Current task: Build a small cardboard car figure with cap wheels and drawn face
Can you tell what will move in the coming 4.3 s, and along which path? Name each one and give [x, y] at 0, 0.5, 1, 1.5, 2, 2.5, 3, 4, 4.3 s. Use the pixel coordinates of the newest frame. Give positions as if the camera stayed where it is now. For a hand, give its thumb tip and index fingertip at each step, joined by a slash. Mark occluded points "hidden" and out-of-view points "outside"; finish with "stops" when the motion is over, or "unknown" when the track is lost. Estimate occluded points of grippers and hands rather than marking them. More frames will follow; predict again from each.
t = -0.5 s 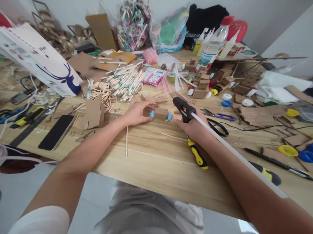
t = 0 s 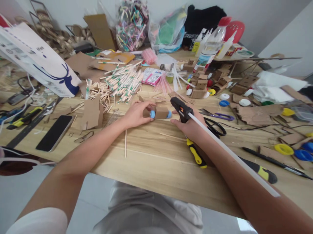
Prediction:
small cardboard car with blue cap wheels: [161, 113] [162, 115] [165, 112] [168, 111] [171, 111] [166, 129] [162, 115] stops
black hot glue gun: [182, 109] [182, 109] [188, 106] [187, 106] [192, 105] [195, 109] [199, 102] [186, 109] [191, 106]
left hand: [151, 120]/[155, 108] [157, 120]/[161, 107] [158, 116]/[162, 103] [162, 115]/[163, 105] [168, 118]/[163, 106] [162, 125]/[171, 109] [160, 119]/[162, 104] [160, 111]/[159, 102] [162, 118]/[160, 103]
right hand: [171, 120]/[171, 111] [170, 120]/[172, 110] [171, 116]/[177, 109] [163, 113]/[179, 106] [169, 114]/[179, 104] [168, 129]/[168, 121] [172, 114]/[176, 107] [167, 119]/[174, 117] [169, 118]/[180, 113]

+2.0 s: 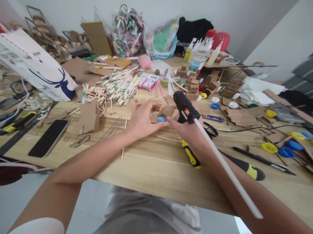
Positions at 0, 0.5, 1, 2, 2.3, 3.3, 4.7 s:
small cardboard car with blue cap wheels: [166, 114] [161, 131] [157, 118] [159, 120] [158, 120] [155, 116] [155, 116]
black hot glue gun: [185, 108] [187, 112] [192, 105] [180, 111] [185, 109] [187, 109] [184, 110]
left hand: [163, 120]/[159, 109] [158, 127]/[166, 112] [156, 121]/[158, 108] [156, 114]/[155, 106] [158, 121]/[156, 107] [150, 121]/[157, 105] [145, 120]/[150, 108]
right hand: [164, 117]/[174, 107] [163, 131]/[163, 124] [167, 117]/[171, 110] [163, 121]/[169, 120] [164, 121]/[175, 116] [168, 119]/[177, 115] [166, 120]/[174, 117]

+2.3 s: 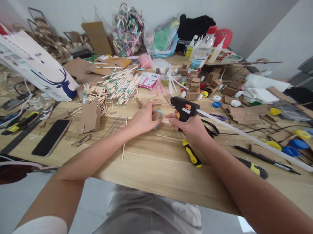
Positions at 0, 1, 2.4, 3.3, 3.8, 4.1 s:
black hot glue gun: [185, 108] [188, 107] [184, 109] [200, 102] [203, 101] [202, 100]
left hand: [158, 120]/[157, 106] [150, 120]/[157, 105] [146, 119]/[151, 108] [141, 102]/[139, 107] [147, 123]/[152, 113] [147, 122]/[151, 113]
right hand: [164, 120]/[175, 115] [168, 118]/[177, 114] [167, 119]/[175, 116] [175, 110]/[184, 111] [180, 105]/[187, 109] [179, 106]/[184, 110]

